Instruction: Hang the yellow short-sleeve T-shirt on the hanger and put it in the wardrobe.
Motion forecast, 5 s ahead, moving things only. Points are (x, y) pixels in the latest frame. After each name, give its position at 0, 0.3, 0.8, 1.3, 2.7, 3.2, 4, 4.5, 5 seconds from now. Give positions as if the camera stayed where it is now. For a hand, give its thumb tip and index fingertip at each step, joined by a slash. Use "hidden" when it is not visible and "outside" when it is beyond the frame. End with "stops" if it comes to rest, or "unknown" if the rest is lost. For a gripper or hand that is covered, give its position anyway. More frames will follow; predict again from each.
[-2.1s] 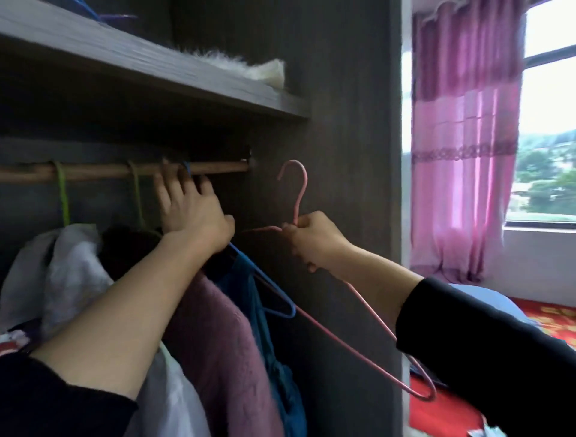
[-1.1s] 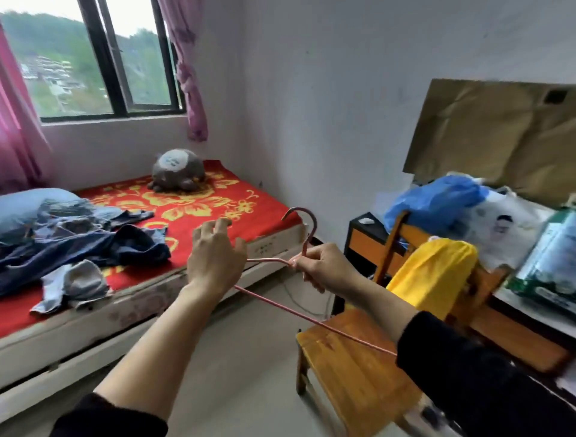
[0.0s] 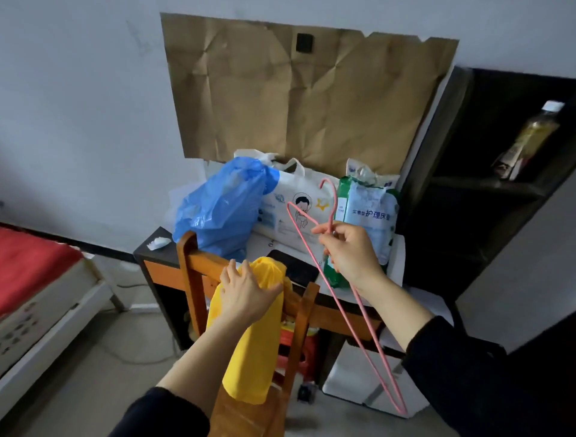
pink clothes hanger: (340, 284) (337, 260) (318, 252) (97, 426) hidden outside outside hidden hidden
yellow short-sleeve T-shirt with white collar: (250, 329) (257, 321) (233, 314) outside hidden outside hidden hidden hidden
left hand: (281, 279)/(244, 256) (276, 268)/(263, 263) (196, 267)/(202, 261) outside unknown
right hand: (321, 234)/(311, 232) (316, 223)/(308, 222) (281, 236)/(266, 215) (50, 392)/outside unknown

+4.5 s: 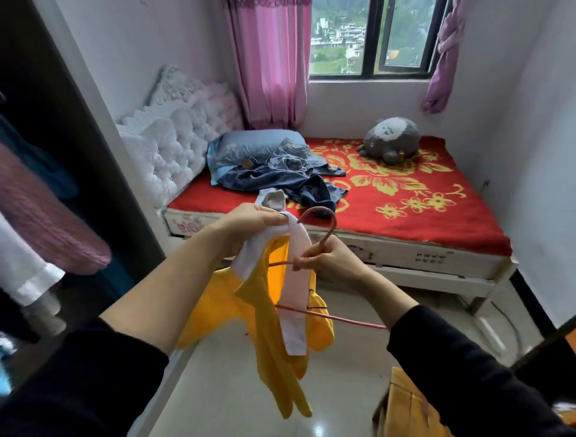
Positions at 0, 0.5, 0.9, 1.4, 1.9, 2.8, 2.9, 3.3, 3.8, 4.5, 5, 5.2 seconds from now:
pink clothes hanger: (311, 281) (302, 267) (276, 224) (207, 228) (199, 241) (213, 164) (212, 152) (216, 133) (135, 93) (38, 57) outside outside
yellow short-sleeve T-shirt with white collar: (265, 311) (247, 314) (233, 293) (224, 295) (227, 308) (235, 264) (235, 256) (227, 238) (191, 186) (112, 128) (65, 105) (40, 95)
left hand: (288, 220)/(287, 224) (276, 236)/(262, 242) (244, 203)/(230, 223) (173, 210)/(158, 243) (164, 228)/(148, 255) (136, 180)/(130, 212) (137, 169)/(132, 203) (102, 156)/(114, 155) (72, 136)/(80, 138) outside outside outside
right hand: (296, 261)/(294, 270) (300, 235)/(307, 231) (272, 289)/(288, 283) (324, 233)/(315, 226) (333, 196)/(331, 210) (247, 114)/(257, 122) (227, 116)/(232, 115) (218, 114)/(221, 117) (134, 71)/(143, 75) (48, 35)/(50, 36) outside outside

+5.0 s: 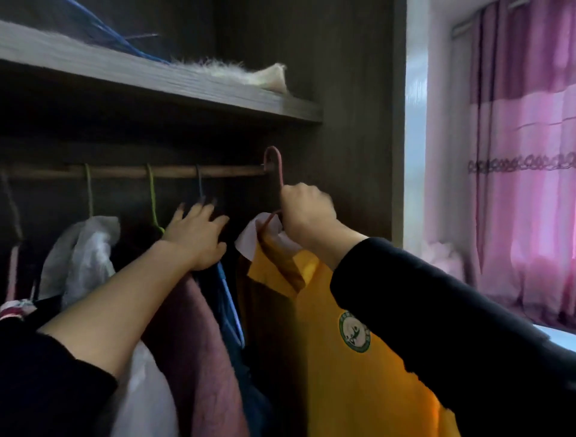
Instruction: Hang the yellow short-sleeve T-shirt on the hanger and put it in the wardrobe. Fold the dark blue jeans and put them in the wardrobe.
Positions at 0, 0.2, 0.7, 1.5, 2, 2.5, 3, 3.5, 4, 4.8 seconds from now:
pink clothes hanger: (284, 236) (264, 213) (248, 218) (258, 258) hidden hidden hidden hidden hidden hidden
yellow short-sleeve T-shirt with white collar: (351, 351) (314, 308) (285, 311) (324, 365) (324, 365) hidden hidden hidden hidden hidden
left hand: (228, 240)/(228, 212) (221, 214)/(214, 163) (224, 208)/(209, 159) (337, 358)/(327, 308) outside outside outside outside (502, 424)/outside outside
right hand: (283, 213)/(285, 206) (263, 198)/(264, 190) (246, 222)/(248, 216) (388, 411)/(386, 367) outside outside outside outside outside (542, 416)/(553, 423)

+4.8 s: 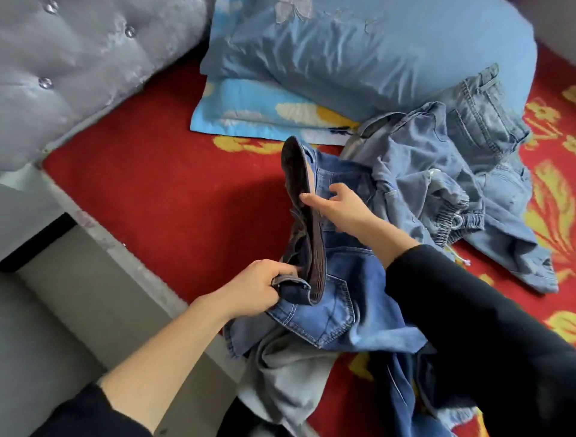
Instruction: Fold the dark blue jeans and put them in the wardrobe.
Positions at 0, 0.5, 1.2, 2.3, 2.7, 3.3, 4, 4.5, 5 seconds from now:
dark blue jeans: (347, 288) (360, 306) hidden hidden hidden outside outside outside outside
left hand: (269, 291)/(298, 292) (252, 320)/(270, 322) unknown
right hand: (301, 195)/(326, 190) (369, 200)/(380, 201) unknown

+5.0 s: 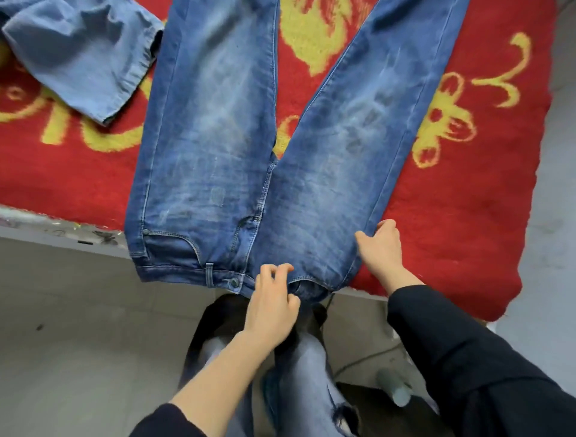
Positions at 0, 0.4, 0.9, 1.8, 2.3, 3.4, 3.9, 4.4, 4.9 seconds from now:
dark blue jeans: (270, 162) (270, 159) (210, 121) (230, 74) (254, 70) (261, 118) (261, 118) (247, 113) (241, 200)
left hand: (291, 294)/(289, 267) (330, 277)/(309, 260) (171, 246)/(167, 235) (200, 116)/(203, 70) (233, 17)/(231, 30) (185, 61)/(178, 23) (151, 191)/(131, 150) (121, 229)/(113, 181) (119, 372)/(147, 356)
right hand: (360, 232)/(377, 228) (337, 233)/(341, 230) (237, 83)/(245, 80) (299, 43)/(309, 59) outside (236, 24)/outside (221, 176)/(267, 142) (209, 238)/(227, 232) (222, 350)/(233, 313)

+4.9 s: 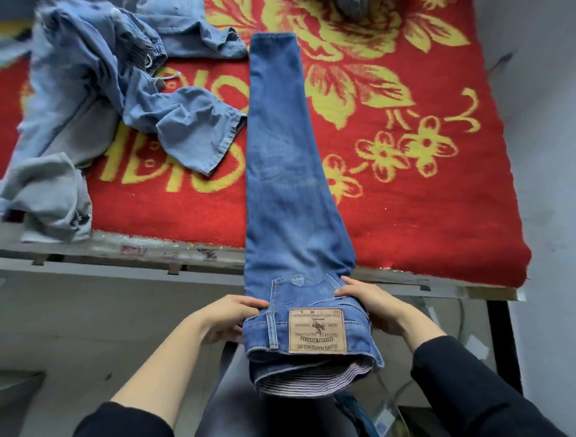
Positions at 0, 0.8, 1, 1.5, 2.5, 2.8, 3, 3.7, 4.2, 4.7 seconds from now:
dark blue jeans: (292, 225) (291, 181) (290, 158) (285, 115) (287, 115) (301, 172) (301, 164) (297, 167) (299, 181) (294, 218)
left hand: (261, 319)/(275, 310) (254, 113)/(255, 110) (251, 81)/(250, 80) (261, 64)/(246, 45) (273, 151)/(264, 150) (281, 183)/(279, 192) (284, 167)/(281, 176) (272, 122)/(275, 106) (274, 145)/(271, 129) (259, 208)/(253, 208)
right hand: (331, 293)/(328, 275) (315, 113)/(313, 119) (308, 84)/(308, 91) (296, 74)/(303, 60) (313, 146)/(323, 145) (333, 180)/(328, 188) (323, 171)/(326, 171) (304, 125)/(303, 107) (303, 142)/(298, 137) (277, 190)/(279, 180)

